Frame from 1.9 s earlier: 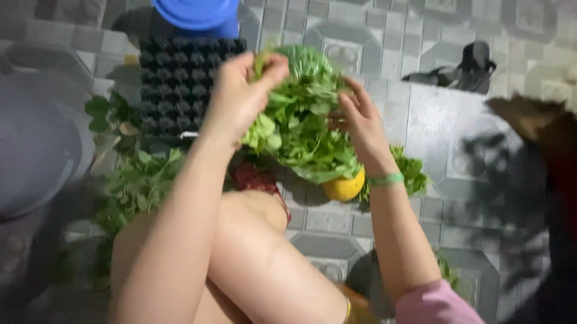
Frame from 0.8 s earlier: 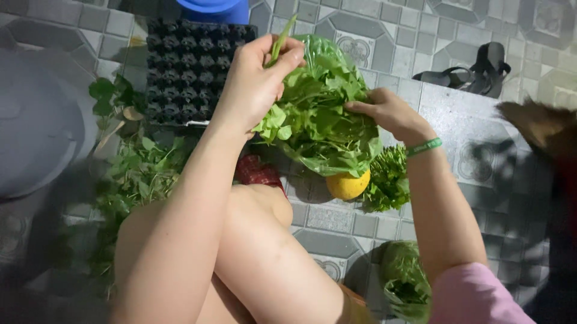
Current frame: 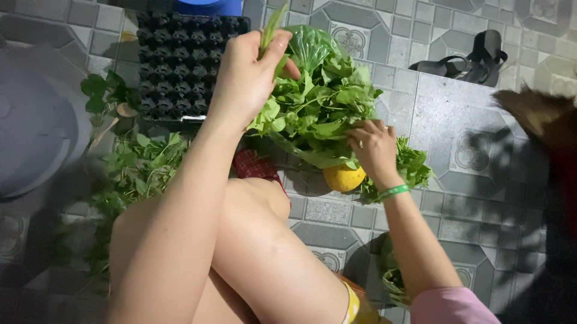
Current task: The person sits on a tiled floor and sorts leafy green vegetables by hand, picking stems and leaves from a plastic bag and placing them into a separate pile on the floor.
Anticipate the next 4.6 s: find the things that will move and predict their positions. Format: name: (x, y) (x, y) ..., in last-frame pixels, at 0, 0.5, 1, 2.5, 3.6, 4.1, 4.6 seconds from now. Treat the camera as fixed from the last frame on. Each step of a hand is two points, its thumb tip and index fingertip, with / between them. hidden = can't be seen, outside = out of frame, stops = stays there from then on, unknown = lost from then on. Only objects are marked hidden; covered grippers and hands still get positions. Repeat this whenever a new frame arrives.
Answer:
bunch of leafy green stems: (269, 97) (306, 113) (272, 82) (313, 118) (313, 117) (255, 76) (266, 80)
left hand: (287, 39)/(297, 47) (341, 96)/(349, 96) (279, 45)/(291, 56) (333, 96)/(323, 74) (329, 54)/(323, 74) (237, 21)/(256, 26) (265, 26)/(270, 31)
right hand: (349, 137)/(348, 130) (353, 99)/(350, 89) (338, 85)/(339, 77) (366, 76)/(360, 65) (320, 79)/(323, 82) (341, 98)/(341, 98) (312, 132)/(311, 132)

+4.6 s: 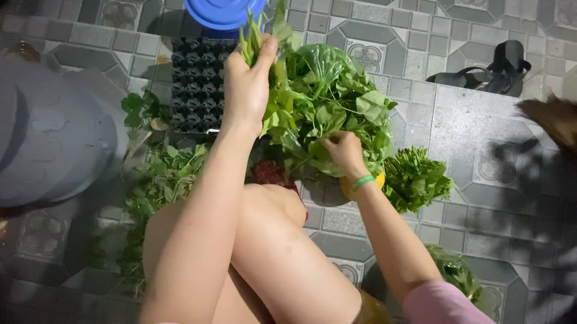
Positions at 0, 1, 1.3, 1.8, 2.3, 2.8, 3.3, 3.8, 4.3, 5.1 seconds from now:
bunch of leafy green stems: (275, 90) (294, 105) (285, 94) (282, 96) (316, 119) (304, 98) (280, 94) (275, 99) stops
left hand: (273, 42)/(279, 47) (313, 62)/(294, 74) (276, 53)/(284, 59) (284, 58)/(283, 69) (352, 102)/(341, 84) (306, 63)/(318, 66) (280, 61)/(279, 55) (270, 52)/(273, 53) stops
right hand: (324, 140)/(323, 141) (328, 124)/(317, 108) (346, 119)/(348, 117) (344, 103)/(348, 103) (354, 97)/(349, 101) (346, 108)/(354, 106) (300, 131)/(297, 103) (345, 156)/(349, 127) (359, 133)/(361, 122) (349, 96)/(358, 63)

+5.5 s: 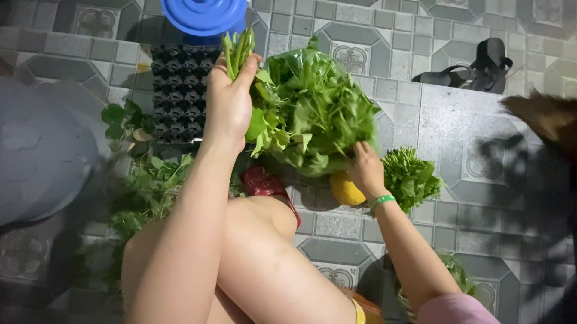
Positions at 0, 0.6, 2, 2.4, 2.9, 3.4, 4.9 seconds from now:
bunch of leafy green stems: (261, 106) (265, 107) (284, 120) (308, 139) (308, 131) (281, 118) (186, 102)
left hand: (252, 58)/(257, 57) (260, 59)/(265, 58) (298, 83)/(295, 83) (338, 126)/(330, 94) (325, 96)/(321, 83) (288, 70)/(295, 74) (120, 65)/(122, 62)
right hand: (348, 157)/(353, 145) (337, 143)/(362, 123) (350, 109)/(373, 60) (327, 83)/(343, 33) (331, 89)/(332, 57) (328, 93)/(332, 84) (256, 171)/(256, 169)

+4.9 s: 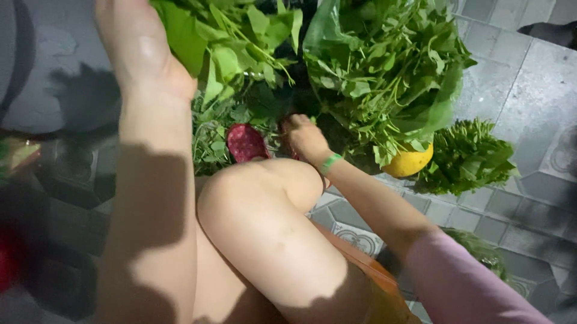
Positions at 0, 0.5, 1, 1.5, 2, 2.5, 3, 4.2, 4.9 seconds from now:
bunch of leafy green stems: (225, 40) (202, 16) (428, 166) (513, 232) (332, 62) (333, 37) (321, 25) (424, 158) (282, 17)
right hand: (291, 136)/(292, 133) (302, 70)/(305, 67) (561, 142)/(546, 97) outside (409, 129)/(399, 126) (345, 159)/(356, 153) (352, 115)/(338, 118) (489, 190)/(465, 134) (510, 42)/(525, 7)

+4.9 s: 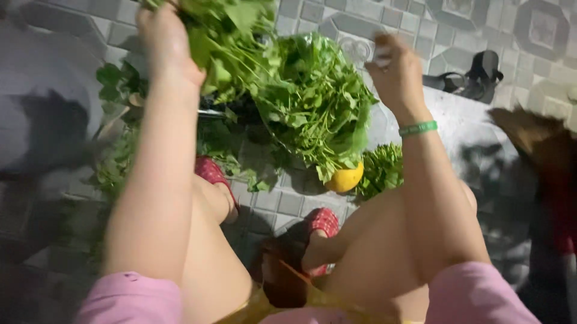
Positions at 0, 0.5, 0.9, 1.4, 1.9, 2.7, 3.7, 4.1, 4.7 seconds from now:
bunch of leafy green stems: (225, 43) (236, 37) (249, 57) (291, 85) (291, 92) (297, 84) (265, 78) (270, 84) (280, 95)
left hand: outside outside outside (306, 43)/(299, 41) (311, 48)/(303, 51) (310, 54)/(297, 38) (276, 38)/(268, 40) (285, 52)/(275, 52) (301, 58)/(298, 56)
right hand: (368, 65)/(368, 44) (321, 109)/(334, 121) (333, 77)/(333, 82) (315, 77)/(321, 70) (311, 72)/(317, 67) (342, 36)/(327, 26) (375, 58)/(372, 60) (386, 39)/(387, 31) (378, 8)/outside

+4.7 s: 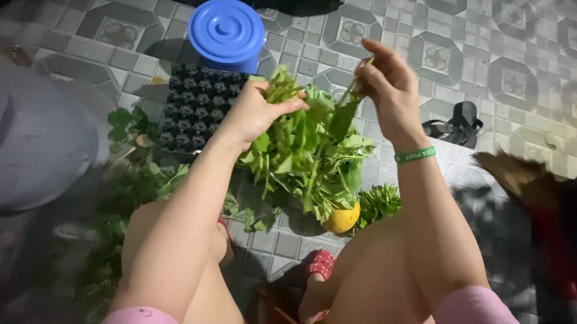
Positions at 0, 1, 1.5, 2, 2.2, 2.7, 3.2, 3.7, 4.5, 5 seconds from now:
bunch of leafy green stems: (284, 135) (301, 142) (292, 133) (274, 115) (275, 113) (281, 117) (279, 119) (275, 128) (308, 163) (252, 111)
left hand: (303, 104)/(300, 103) (316, 101)/(308, 104) (310, 90)/(301, 87) (272, 73)/(269, 71) (274, 71)/(271, 67) (284, 78)/(281, 76) (282, 77)/(277, 76) (295, 96)/(289, 102) (329, 137)/(326, 131) (252, 68)/(252, 64)
right hand: (366, 67)/(364, 43) (320, 100)/(321, 88) (313, 113)/(304, 102) (364, 153)/(368, 153) (371, 160)/(368, 158) (344, 178)/(353, 186) (339, 184)/(346, 188) (368, 136)/(365, 138) (325, 118)/(327, 122) (327, 108)/(332, 103)

